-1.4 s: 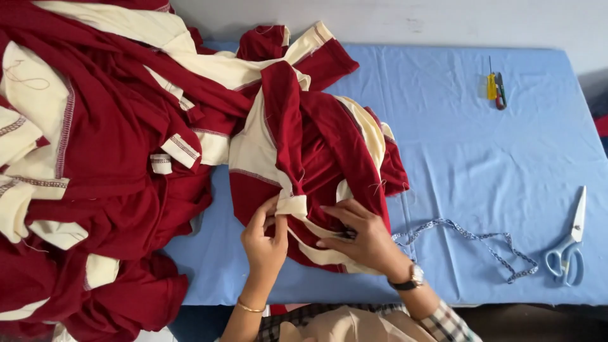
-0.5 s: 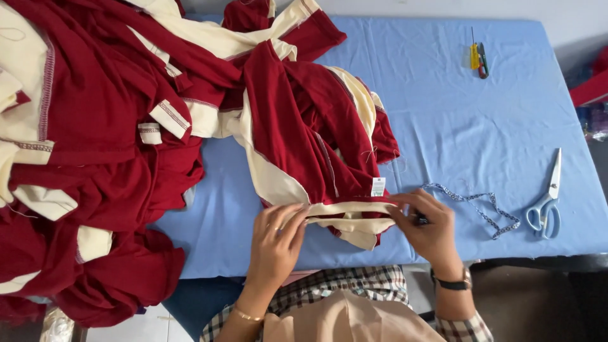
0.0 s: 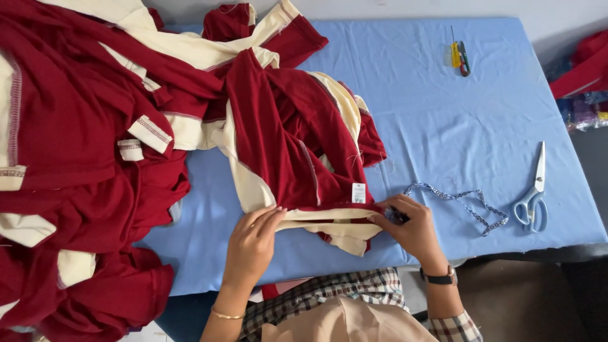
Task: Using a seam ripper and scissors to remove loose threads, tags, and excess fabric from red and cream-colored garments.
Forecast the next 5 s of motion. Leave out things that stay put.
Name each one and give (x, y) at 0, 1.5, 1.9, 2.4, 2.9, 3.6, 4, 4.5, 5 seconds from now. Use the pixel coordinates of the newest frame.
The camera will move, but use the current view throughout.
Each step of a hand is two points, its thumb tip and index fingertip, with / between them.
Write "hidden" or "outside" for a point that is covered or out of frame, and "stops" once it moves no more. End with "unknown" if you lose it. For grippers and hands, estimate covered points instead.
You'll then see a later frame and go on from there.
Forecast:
black thread snips on a blue-white cord: (399, 216) (363, 218) (359, 229) (342, 228) (430, 230) (386, 229) (381, 235) (417, 240) (385, 250)
left hand: (274, 222)/(285, 211) (326, 226)/(327, 225) (328, 231)/(328, 229) (333, 234)/(332, 236) (300, 288)/(309, 308) (364, 239)/(358, 213) (345, 234)/(351, 229) (339, 246)/(343, 240) (330, 247)/(333, 245)
right hand: (371, 217)/(377, 208) (354, 223)/(360, 226) (348, 235)/(351, 221) (343, 232)/(344, 223) (425, 205)/(426, 210) (363, 230)/(362, 232) (359, 236)/(360, 241) (402, 242)/(401, 245) (361, 249)/(358, 246)

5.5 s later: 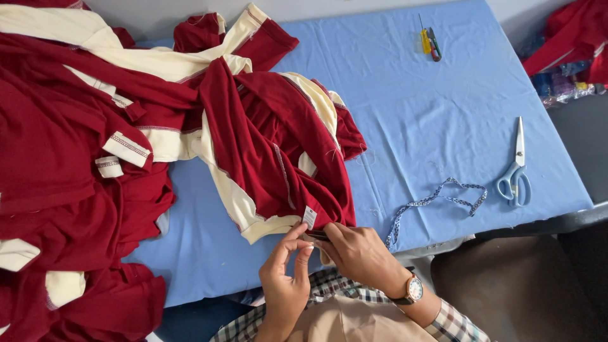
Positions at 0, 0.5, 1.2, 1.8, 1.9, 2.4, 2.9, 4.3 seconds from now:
black thread snips on a blue-white cord: (319, 237) (346, 225) (371, 243) (373, 245) (375, 245) (369, 255) (379, 230) (351, 239)
left hand: (308, 246)/(309, 248) (299, 257)/(304, 259) (336, 257)/(335, 247) (326, 253)/(327, 256) (324, 254)/(326, 258) (313, 247)/(315, 249) (312, 237)/(316, 242) (328, 242)/(333, 244)
right hand: (318, 243)/(334, 245) (336, 230)/(347, 235) (346, 244)/(346, 253) (351, 243)/(356, 252) (351, 246)/(354, 249) (337, 260)/(356, 251) (353, 234)/(353, 239) (351, 246)/(357, 250)

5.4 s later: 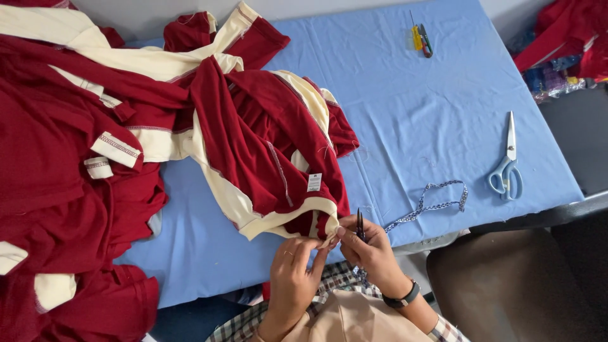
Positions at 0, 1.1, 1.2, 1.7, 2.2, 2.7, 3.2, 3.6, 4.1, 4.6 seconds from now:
black thread snips on a blue-white cord: (360, 226) (365, 224) (366, 225) (379, 215) (376, 217) (370, 214) (374, 219) (373, 225) (344, 240) (341, 238)
left hand: (328, 246)/(320, 245) (314, 234)/(319, 228) (326, 240)/(323, 225) (282, 228)/(295, 239) (315, 249)/(313, 243) (334, 246)/(334, 241) (321, 237)/(322, 234) (322, 240)/(322, 230) (329, 240)/(328, 235) (329, 242)/(326, 242)
right hand: (340, 229)/(335, 235) (344, 223)/(341, 230) (343, 224)/(337, 232) (359, 213)/(351, 221) (354, 214)/(346, 222) (351, 212)/(349, 228) (352, 218)/(341, 223) (351, 221)/(345, 224) (340, 248)/(345, 242) (341, 246)/(347, 248)

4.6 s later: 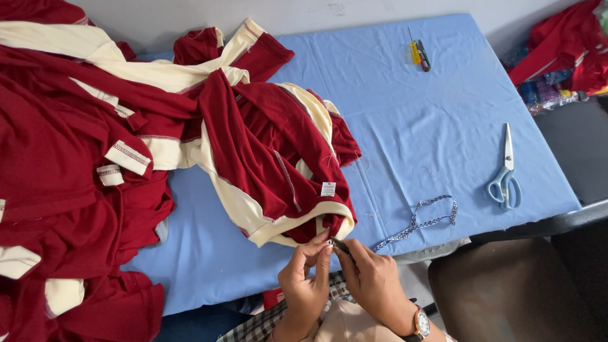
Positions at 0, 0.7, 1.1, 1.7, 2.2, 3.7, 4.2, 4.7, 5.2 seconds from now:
black thread snips on a blue-white cord: (340, 246) (372, 234) (381, 230) (372, 231) (376, 246) (359, 227) (351, 228) (356, 151) (398, 258)
left hand: (328, 249)/(325, 250) (341, 253)/(330, 232) (311, 248)/(318, 253) (339, 252)/(332, 241) (327, 251)/(329, 248) (408, 300)/(410, 303) (403, 220)/(401, 224) (312, 237)/(303, 258) (242, 212)/(237, 171)
right hand: (340, 253)/(345, 256) (352, 236)/(350, 245) (363, 227)/(363, 234) (356, 232)/(355, 239) (355, 246)/(363, 239) (330, 229)/(341, 226) (322, 231)/(323, 231) (340, 142)/(343, 153) (379, 260)/(382, 272)

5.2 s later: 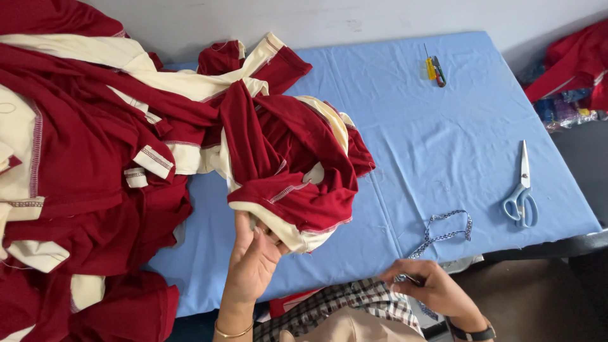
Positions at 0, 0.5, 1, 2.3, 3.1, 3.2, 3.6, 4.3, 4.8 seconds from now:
black thread snips on a blue-white cord: (410, 278) (357, 219) (343, 224) (330, 236) (322, 234) (322, 233) (357, 238) (351, 243) (334, 248)
left hand: (260, 227)/(254, 186) (283, 212)/(273, 180) (296, 224)/(281, 228) (306, 236)/(308, 232) (307, 238)/(308, 237) (303, 237)/(305, 236) (289, 232)/(292, 221) (326, 245)/(324, 236) (305, 243)/(307, 243)
right hand: (391, 279)/(394, 291) (333, 215)/(336, 217) (310, 225)/(313, 214) (324, 246)/(322, 230) (322, 242)/(334, 247) (324, 241)/(333, 247) (328, 248)/(335, 230) (326, 246)/(326, 248) (327, 254)/(325, 239)

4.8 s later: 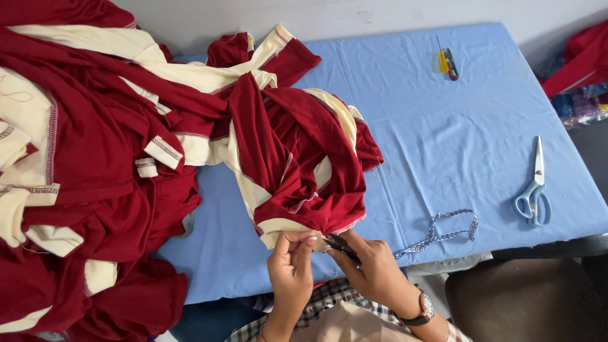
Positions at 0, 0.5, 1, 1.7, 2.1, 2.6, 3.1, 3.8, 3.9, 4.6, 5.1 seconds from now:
black thread snips on a blue-white cord: (339, 245) (353, 237) (363, 215) (382, 209) (386, 188) (393, 198) (395, 211) (337, 237) (339, 235) (361, 204) (384, 224)
left hand: (311, 239)/(313, 239) (309, 241)/(310, 244) (311, 245)/(312, 248) (308, 218)/(309, 216) (304, 311)/(305, 309) (335, 226)/(334, 220) (324, 227)/(326, 226) (326, 232)/(326, 229) (326, 235)/(327, 234) (277, 231)/(280, 216) (247, 226)/(241, 219)
right hand: (332, 252)/(331, 236) (340, 240)/(341, 235) (340, 212)/(345, 222) (357, 212)/(358, 216) (370, 187)/(365, 199) (377, 192)/(373, 208) (376, 200)/(375, 203) (336, 245)/(346, 250) (337, 242)/(346, 249) (340, 203)/(342, 196) (366, 205)/(367, 209)

